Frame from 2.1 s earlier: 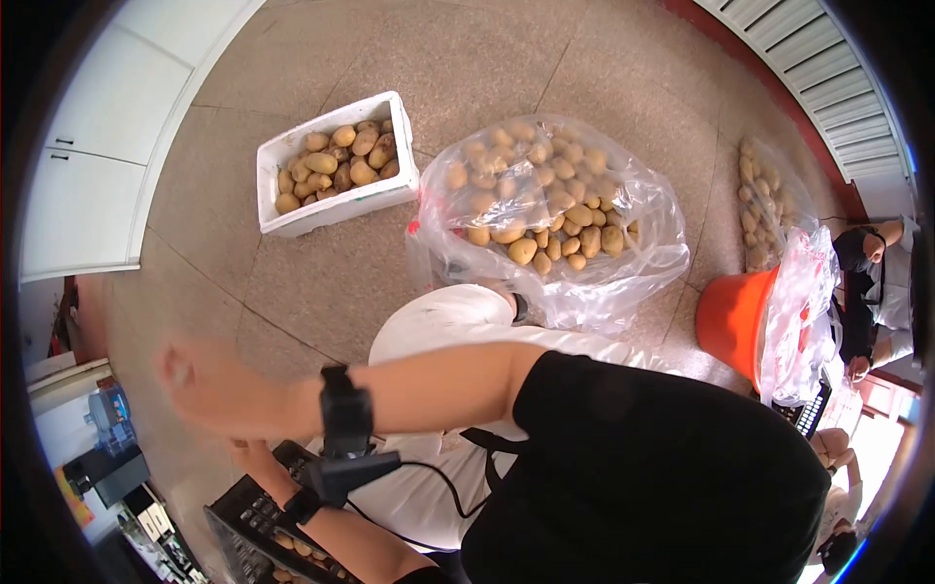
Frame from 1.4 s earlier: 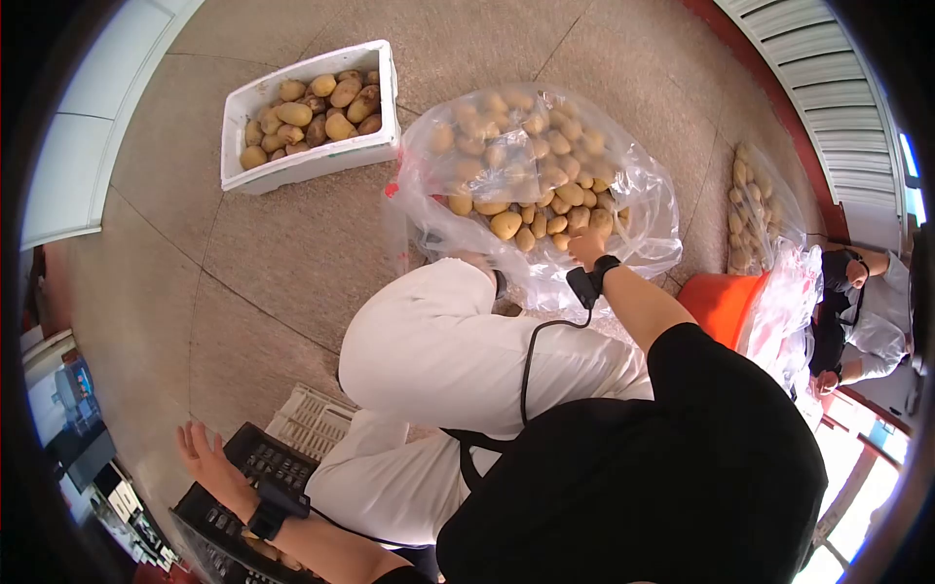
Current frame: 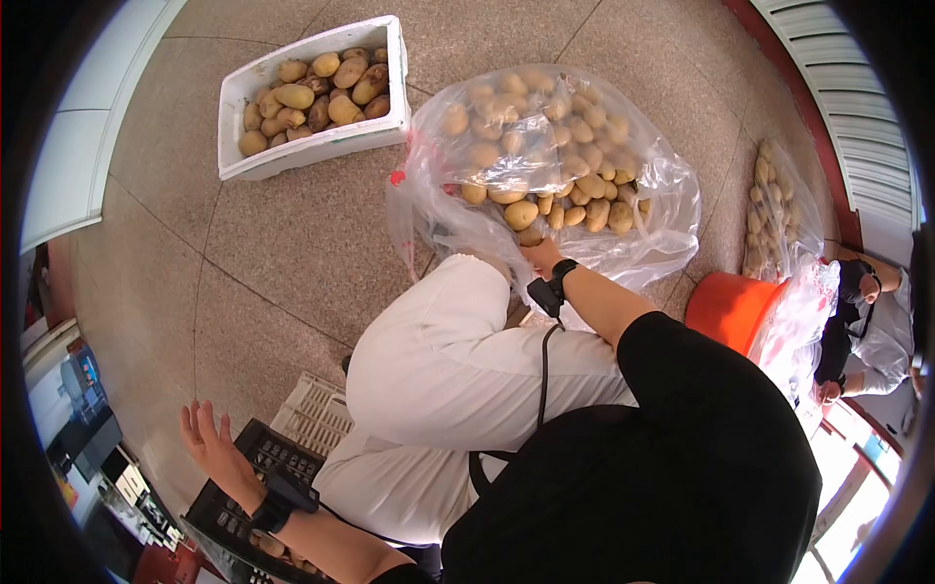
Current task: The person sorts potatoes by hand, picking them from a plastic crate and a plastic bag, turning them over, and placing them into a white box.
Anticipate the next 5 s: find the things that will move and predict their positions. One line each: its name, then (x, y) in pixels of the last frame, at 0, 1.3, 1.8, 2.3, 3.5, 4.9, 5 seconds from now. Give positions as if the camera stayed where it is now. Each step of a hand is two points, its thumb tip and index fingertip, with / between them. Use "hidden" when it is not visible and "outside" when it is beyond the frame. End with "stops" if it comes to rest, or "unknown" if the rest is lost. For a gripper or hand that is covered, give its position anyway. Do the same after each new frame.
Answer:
small round potato: (530, 235) (536, 218) (191, 517) (214, 495) (218, 508) hidden hidden
small tan potato: hidden hidden (199, 483) (214, 467) (206, 466) hidden hidden
left hand: (199, 411)/(185, 406) (199, 417)/(182, 405) (202, 447)/(216, 409) (206, 429)/(218, 401) (233, 446)/(217, 403) (278, 563)/(273, 555) (283, 559)/(278, 550)
right hand: (515, 248)/(526, 249) (519, 184)/(512, 193) (223, 445)/(186, 408) (231, 438)/(210, 414) (206, 430)/(215, 398) (181, 429)/(198, 426) (181, 424)/(199, 422)

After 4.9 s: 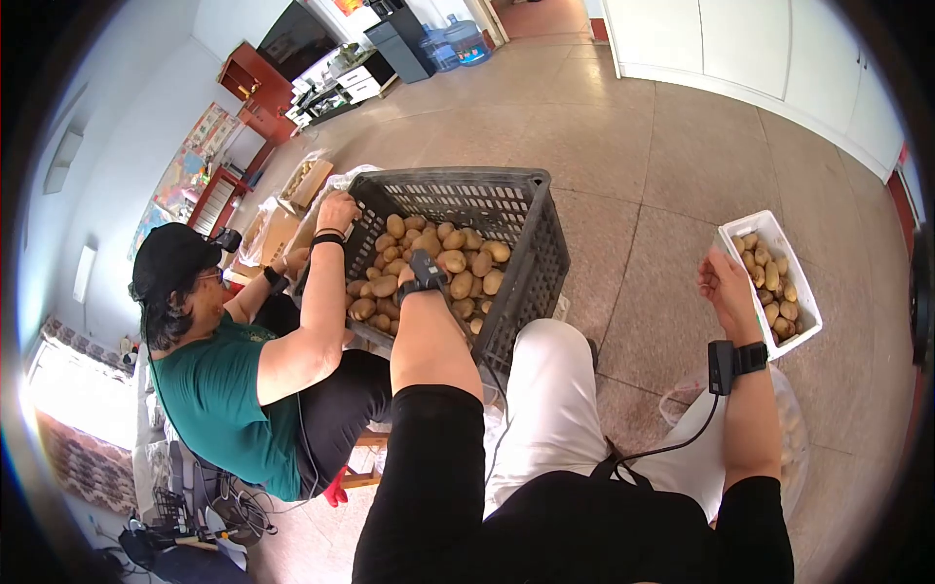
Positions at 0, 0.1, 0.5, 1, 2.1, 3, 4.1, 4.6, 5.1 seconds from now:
left hand: (406, 249)/(416, 246) (409, 256)/(418, 253) (408, 258)/(417, 255) (382, 231)/(387, 228) (594, 235)/(588, 234) (576, 229)/(586, 232) (595, 229)/(606, 232) stops
right hand: (714, 251)/(710, 263) (713, 251)/(709, 263) (723, 252)/(717, 262) (718, 252)/(712, 268) (763, 242)/(753, 252) (728, 476)/(723, 478) (725, 456)/(728, 454) (742, 456)/(738, 445) (750, 455)/(731, 449)

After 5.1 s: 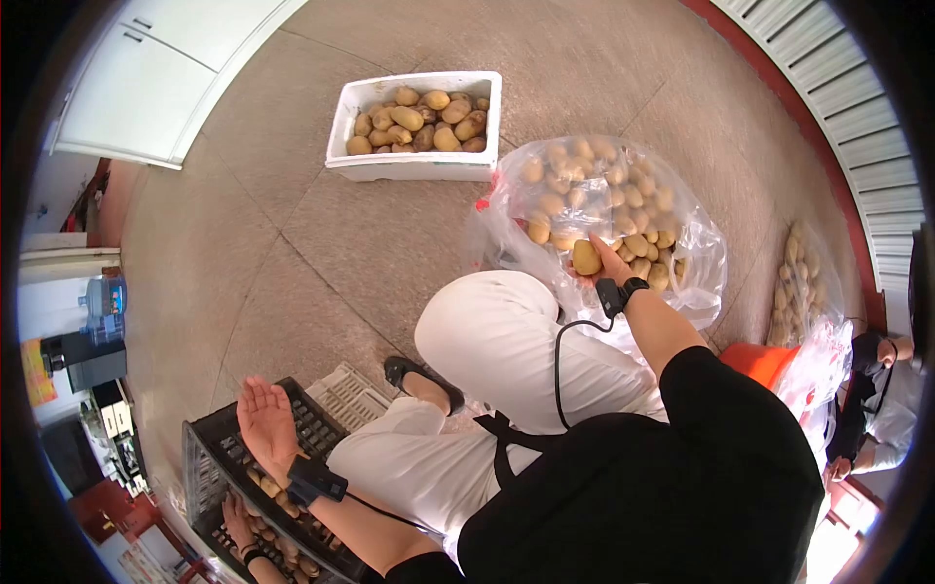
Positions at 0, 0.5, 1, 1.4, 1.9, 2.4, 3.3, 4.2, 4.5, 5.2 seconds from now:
yellow oval potato: (586, 257) (371, 248) (269, 405) (278, 409) (266, 383) (265, 377) (260, 384) (119, 445) (187, 518) (251, 519)
left hand: (239, 399)/(245, 383) (253, 369)/(275, 351) (268, 379)/(281, 347) (292, 383)/(282, 349) (264, 375)/(266, 353) (261, 372)/(261, 360) (258, 380)/(258, 364) (120, 474)/(113, 455) (181, 529)/(176, 520) (247, 529)/(247, 520)
right hand: (591, 233)/(571, 252) (394, 206)/(385, 202) (298, 383)/(260, 367) (280, 365)/(291, 361) (302, 371)/(270, 335) (304, 321)/(294, 290) (304, 307)/(300, 281) (305, 289)/(302, 271) (305, 281)/(304, 264) (311, 286)/(310, 266)

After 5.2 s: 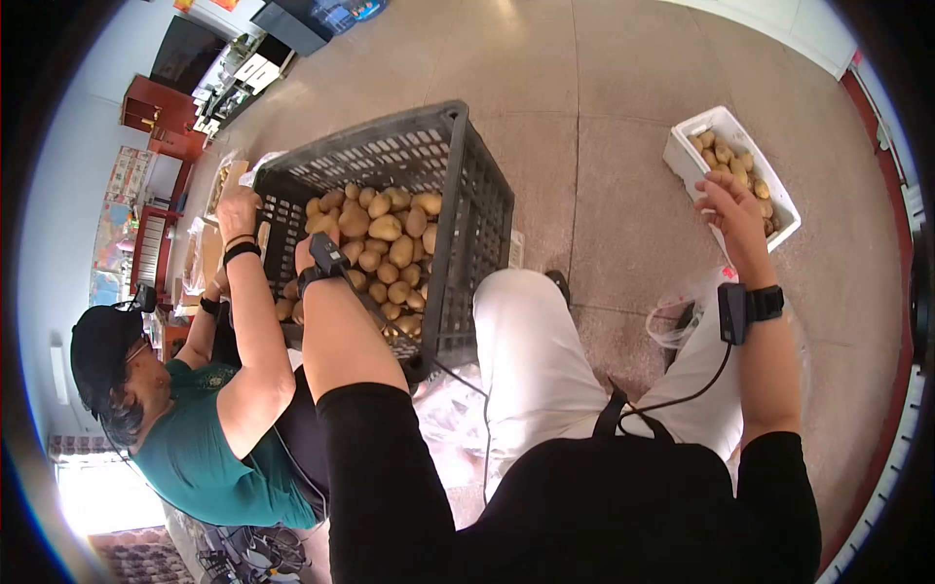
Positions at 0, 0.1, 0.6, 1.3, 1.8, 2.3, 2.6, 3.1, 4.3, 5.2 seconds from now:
large oblong potato: hidden hidden hidden (785, 349) hidden hidden hidden hidden (809, 202) (665, 153)
left hand: (307, 230)/(318, 225) (304, 223)/(315, 219) (367, 44)/(380, 52) (593, 187)/(592, 166) (602, 187)/(602, 163) unknown
right hand: (712, 191)/(707, 180) (712, 183)/(706, 174) (707, 183)/(702, 178) (662, 176)/(656, 174) (792, 225)/(784, 219) (728, 344)/(724, 342) (733, 337)/(742, 329) (729, 326)/(735, 322) (798, 186)/(758, 178) (667, 157)/(648, 145)

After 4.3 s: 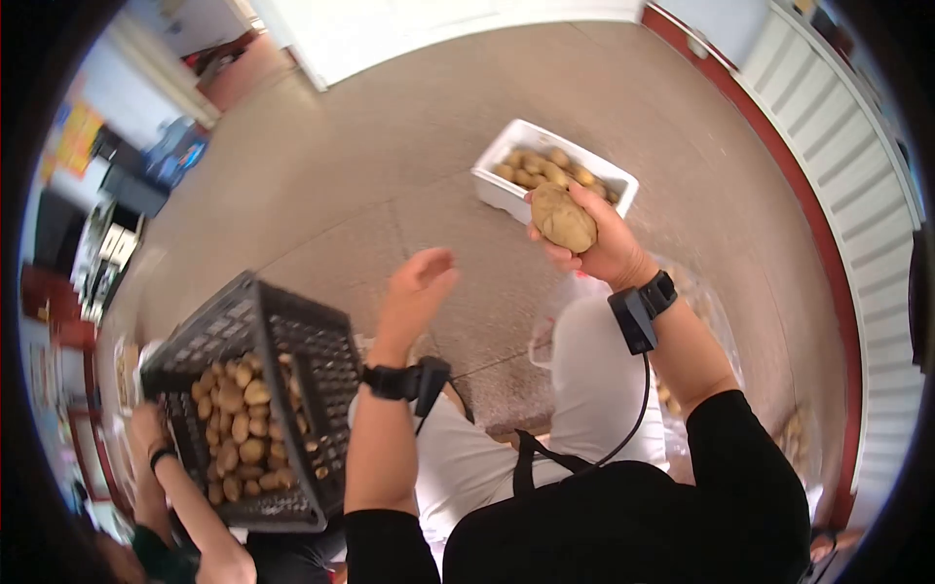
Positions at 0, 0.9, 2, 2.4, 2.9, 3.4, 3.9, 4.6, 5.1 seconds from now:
large oblong potato: (562, 218) (387, 268) (367, 267) (370, 265) (353, 294) (364, 278) (381, 261) (359, 282) (366, 291)
left hand: (452, 276)/(450, 256) (418, 270)/(415, 238) (374, 257)/(392, 252) (379, 259)/(394, 253) (383, 264)/(395, 257) (399, 269)/(401, 243) (404, 271)/(413, 253) (371, 258)/(410, 250) (365, 257)/(402, 251)
right hand: (576, 182)/(532, 201) (424, 242)/(409, 235) (434, 251)/(416, 233) (439, 247)/(419, 232) (422, 261)/(410, 240) (426, 243)/(410, 260) (426, 258)/(424, 225) (430, 280)/(409, 253) (419, 292)/(411, 258)

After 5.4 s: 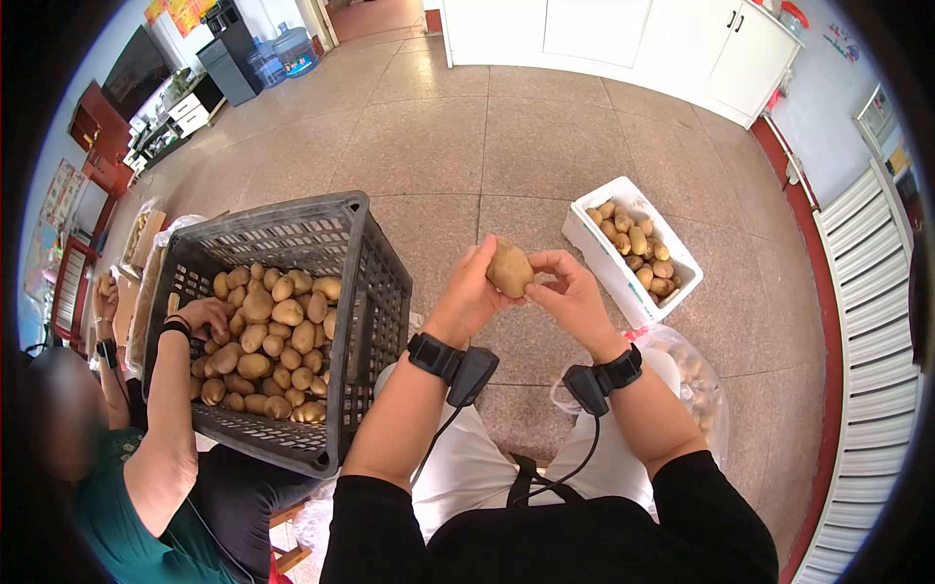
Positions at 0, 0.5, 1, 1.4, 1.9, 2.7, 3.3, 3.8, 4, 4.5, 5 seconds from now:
large oblong potato: (508, 270) (512, 260) (511, 259) (508, 264) (507, 257) (467, 254) (230, 248) hidden hidden hidden hidden
left hand: (489, 237)/(517, 246) (505, 248)/(509, 232) (502, 246)/(516, 230) (491, 236)/(520, 238) (486, 238)/(516, 234) (468, 231)/(468, 227) (217, 224)/(231, 227) (234, 287)/(243, 291) (224, 293)/(233, 296) (226, 274)/(231, 274) (229, 256)/(241, 261)
right hand: (529, 290)/(532, 263) (535, 283)/(541, 270) (539, 287)/(539, 277) (540, 289)/(535, 282) (544, 282)/(538, 276) (611, 278)/(606, 273) (608, 286)/(599, 283) (575, 285)/(568, 283) (571, 286)/(563, 282) (568, 290)/(567, 289) (689, 283)/(685, 285)

